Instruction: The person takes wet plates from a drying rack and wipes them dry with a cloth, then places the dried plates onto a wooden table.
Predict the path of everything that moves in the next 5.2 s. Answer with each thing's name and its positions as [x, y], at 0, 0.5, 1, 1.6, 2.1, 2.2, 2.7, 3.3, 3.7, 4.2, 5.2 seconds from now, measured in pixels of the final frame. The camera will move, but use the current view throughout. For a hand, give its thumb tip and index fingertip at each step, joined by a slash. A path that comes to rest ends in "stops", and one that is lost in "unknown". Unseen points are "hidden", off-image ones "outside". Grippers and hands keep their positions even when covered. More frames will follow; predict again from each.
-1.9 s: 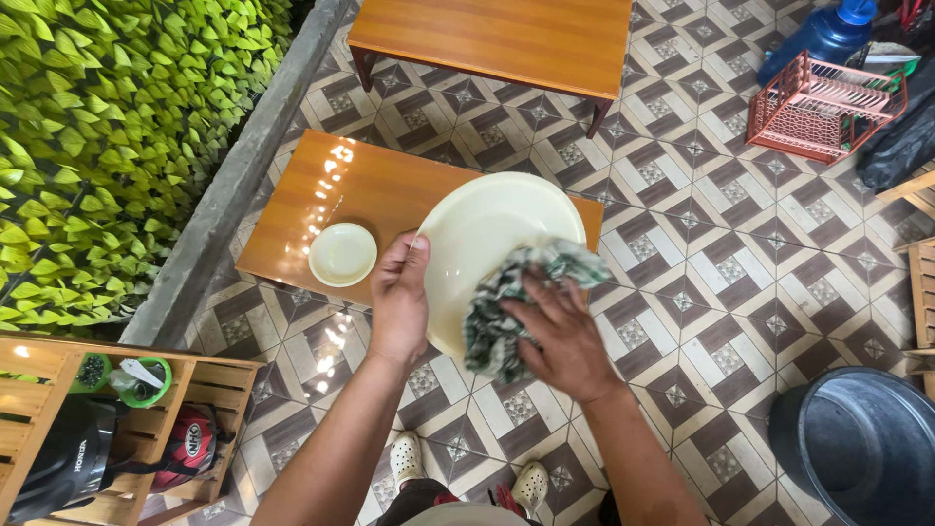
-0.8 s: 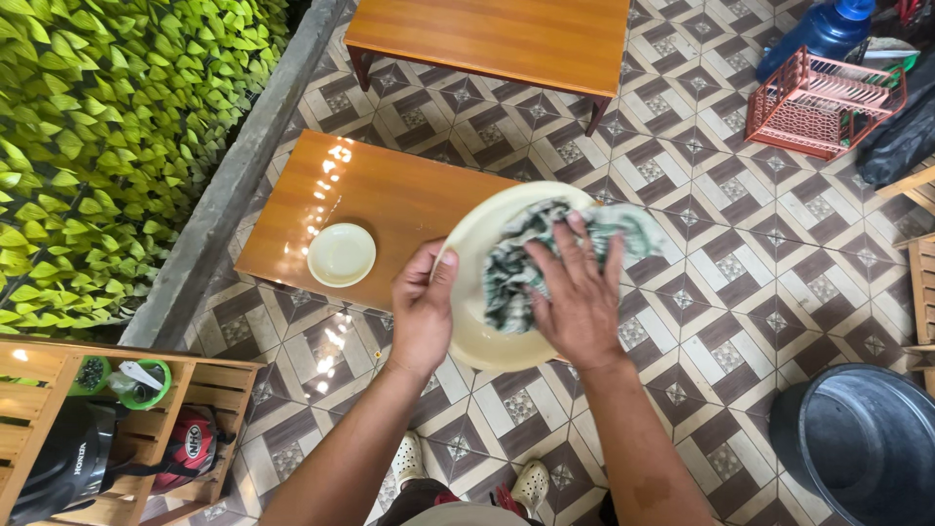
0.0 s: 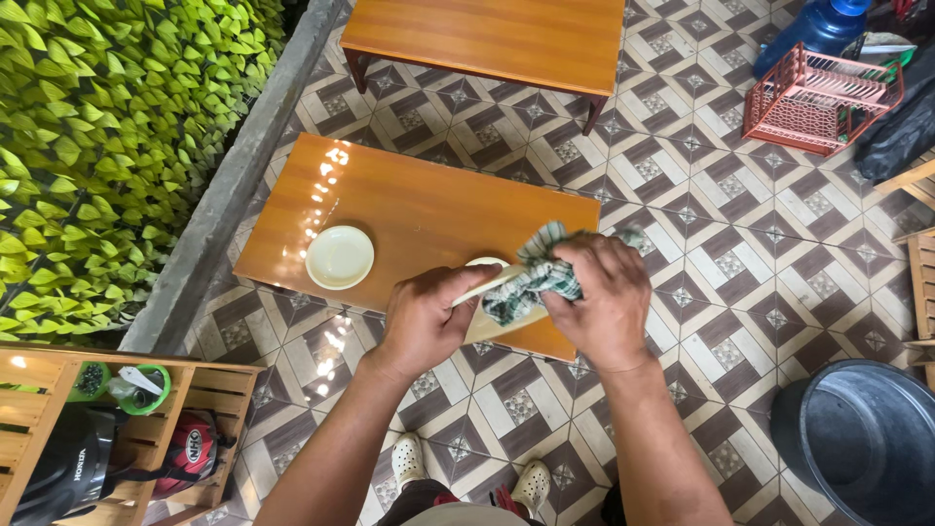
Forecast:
cream plastic plate: [519, 297] [501, 305] [551, 304] [602, 307] [601, 251] [605, 253] [610, 213] [691, 252] [751, 237] [756, 246] [682, 167]
green checkered cloth: [541, 275] [563, 293] [576, 301] [651, 302] [654, 269] [656, 264] [662, 232] [733, 255] [790, 262] [802, 257] [794, 207]
left hand: [475, 295]/[494, 271] [457, 291]/[466, 276] [512, 301]/[542, 274] [576, 307]/[578, 275] [542, 245]/[545, 243] [559, 233]/[556, 217] [563, 179]/[572, 171] [681, 213]/[686, 204] [715, 223]/[703, 222] [733, 213]/[730, 212] [621, 163]/[625, 162]
right hand: [547, 284]/[562, 246] [572, 293]/[579, 270] [584, 289]/[599, 285] [675, 294]/[687, 285] [660, 273]/[668, 256] [667, 266]/[675, 249] [664, 238]/[673, 224] [744, 257]/[751, 243] [794, 266]/[799, 247] [810, 260]/[820, 243] [797, 215]/[818, 199]

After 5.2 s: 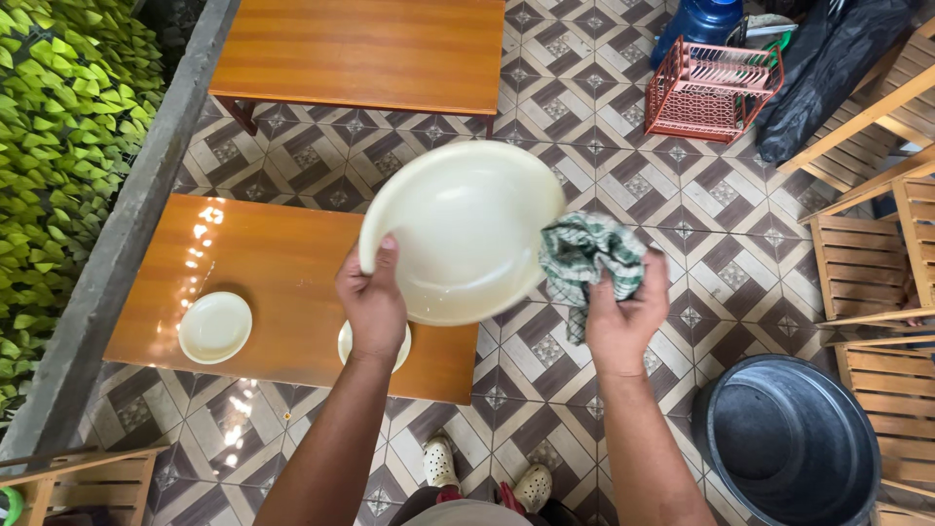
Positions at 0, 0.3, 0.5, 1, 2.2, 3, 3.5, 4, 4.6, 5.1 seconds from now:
cream plastic plate: [463, 232] [497, 243] [497, 230] [589, 322] [549, 280] [516, 266] [542, 274] [551, 272] [556, 270] [544, 268]
green checkered cloth: [590, 262] [514, 268] [495, 299] [641, 303] [529, 286] [501, 281] [562, 253] [600, 238] [556, 267] [606, 234]
left hand: [387, 240]/[402, 234] [422, 250]/[436, 239] [415, 233]/[435, 232] [559, 305]/[563, 298] [444, 272]/[488, 277] [425, 268]/[457, 273] [477, 267]/[491, 270] [483, 268]/[497, 273] [468, 276]/[494, 272] [477, 270]/[494, 275]
right hand: [596, 269]/[610, 252] [503, 285]/[516, 237] [482, 351]/[483, 289] [630, 307]/[637, 265] [497, 334]/[492, 306] [479, 319]/[482, 280] [566, 272]/[575, 235] [609, 260]/[625, 209] [534, 304]/[525, 259] [606, 241]/[617, 214]

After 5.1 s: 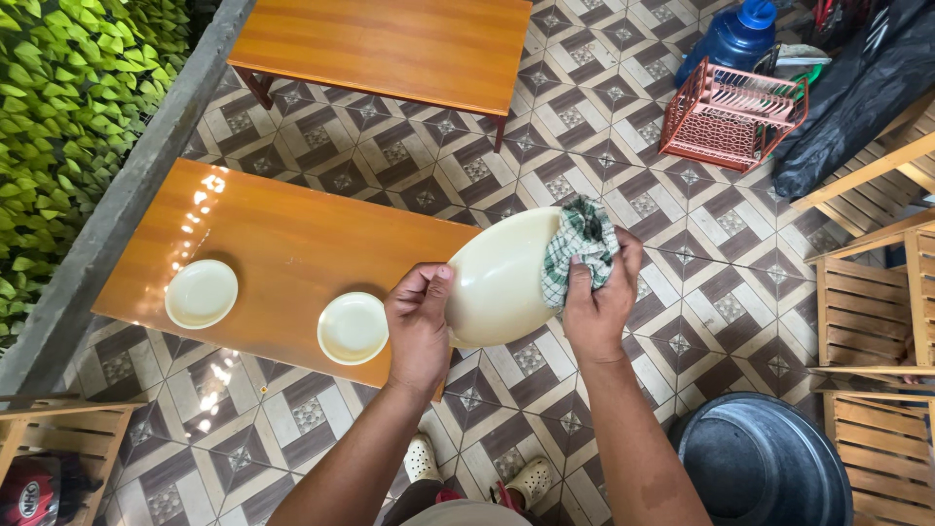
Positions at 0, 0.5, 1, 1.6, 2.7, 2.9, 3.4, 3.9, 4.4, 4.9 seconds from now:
cream plastic plate: [511, 276] [511, 279] [498, 250] [492, 295] [569, 272] [596, 250] [604, 246] [645, 245] [637, 193] [609, 155]
green checkered cloth: [579, 251] [551, 254] [577, 265] [492, 270] [571, 276] [598, 281] [633, 307] [700, 217] [646, 179] [664, 183]
left hand: [444, 269]/[462, 277] [447, 265]/[463, 275] [409, 260]/[428, 263] [417, 273]/[453, 290] [481, 265]/[538, 259] [543, 253]/[564, 254] [550, 247]/[569, 240] [606, 228]/[615, 235] [574, 173]/[590, 181] [562, 147]/[575, 151]
right hand: [578, 258]/[592, 232] [552, 268]/[575, 226] [573, 273]/[579, 250] [494, 287]/[504, 263] [549, 295]/[559, 262] [557, 326]/[558, 304] [618, 334]/[612, 326] [704, 230]/[726, 193] [604, 205]/[612, 182] [678, 174]/[678, 163]

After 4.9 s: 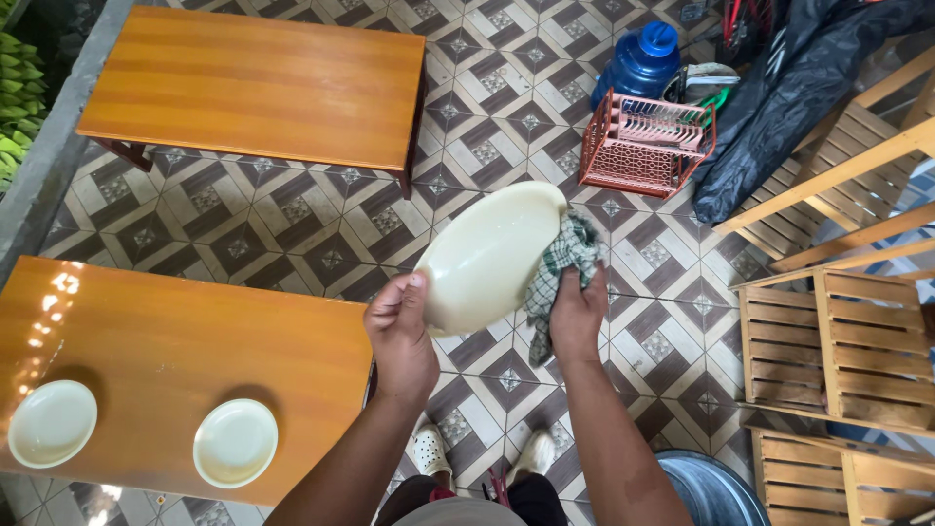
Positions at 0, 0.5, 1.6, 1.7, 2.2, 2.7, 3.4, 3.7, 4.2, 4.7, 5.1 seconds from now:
cream plastic plate: [489, 259] [529, 232] [344, 238] [329, 247] [283, 238] [243, 295] [282, 333] [267, 317] stops
green checkered cloth: [562, 275] [618, 273] [381, 242] [358, 227] [238, 242] [283, 237] [289, 255] [295, 249] [265, 257] [225, 334] [207, 326]
left hand: [414, 280]/[433, 279] [564, 300]/[539, 285] [302, 302]/[320, 279] [288, 308]/[305, 287] [255, 308]/[257, 288] [256, 341]/[260, 342] [304, 355]/[307, 358] [288, 369]/[301, 390] [292, 281]/[297, 265] [240, 339]/[215, 338] [218, 334]/[206, 328]
right hand: [575, 267]/[579, 247] [606, 213]/[583, 219] [396, 275]/[356, 260] [381, 257]/[342, 244] [254, 287]/[201, 263] [294, 228]/[279, 230] [298, 248]/[277, 251] [305, 242]/[280, 246] [279, 254]/[248, 251] [226, 328]/[193, 327] [204, 321]/[176, 324]

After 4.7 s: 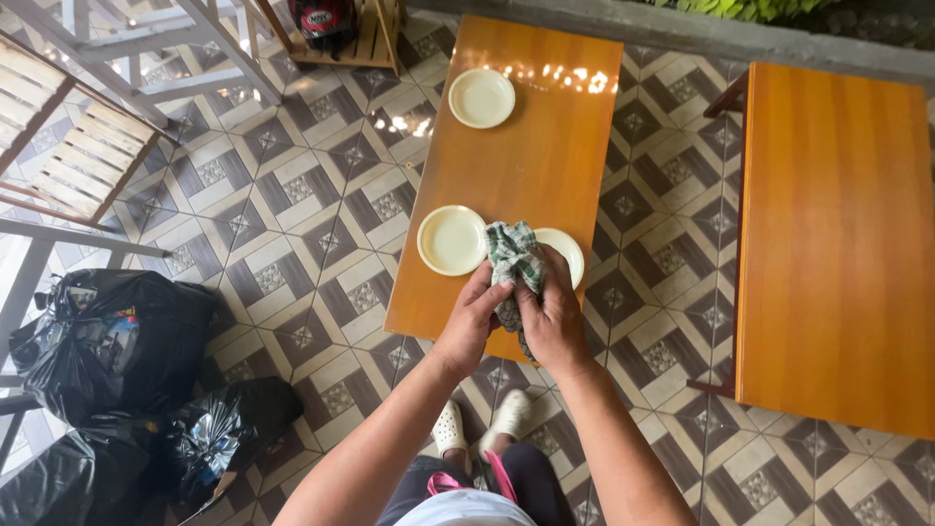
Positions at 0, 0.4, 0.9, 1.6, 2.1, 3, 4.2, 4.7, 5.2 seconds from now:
green checkered cloth: [514, 269] [523, 256] [505, 203] [416, 137] [433, 117] [364, 91] [279, 68] outside outside
left hand: [507, 283]/[513, 252] [514, 263]/[524, 246] [496, 208]/[514, 200] [414, 122]/[447, 132] [423, 89]/[456, 105] [376, 72]/[406, 82] [286, 48]/[334, 43] outside outside
right hand: [518, 276]/[524, 245] [527, 263]/[528, 234] [502, 206]/[512, 183] [385, 133]/[421, 101] [413, 120]/[445, 92] [364, 78]/[391, 65] [284, 58]/[330, 71] outside outside

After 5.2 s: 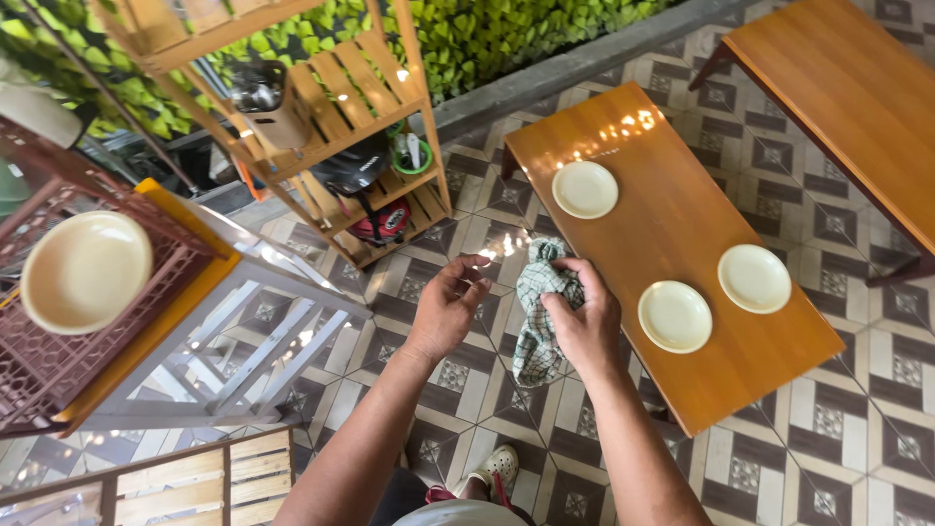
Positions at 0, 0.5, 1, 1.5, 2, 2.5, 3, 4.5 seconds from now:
green checkered cloth: [542, 307] [437, 290] [340, 281] [344, 291] [365, 296] [414, 312] [488, 332] [544, 345]
cream plastic plate: [86, 272] [86, 272] [86, 272] [97, 278] [62, 289] [171, 279] [537, 322] [577, 366]
left hand: [486, 284]/[487, 262] [326, 271]/[323, 256] [196, 290]/[174, 279] [199, 282]/[188, 272] [118, 289]/[122, 291] [184, 313]/[187, 318] [467, 321]/[485, 312] [526, 314]/[545, 333]
right hand: [546, 295]/[553, 269] [442, 272]/[442, 244] [340, 267]/[339, 242] [346, 278]/[349, 252] [364, 284]/[368, 257] [417, 301]/[415, 270] [481, 364]/[462, 333] [514, 369]/[533, 337]

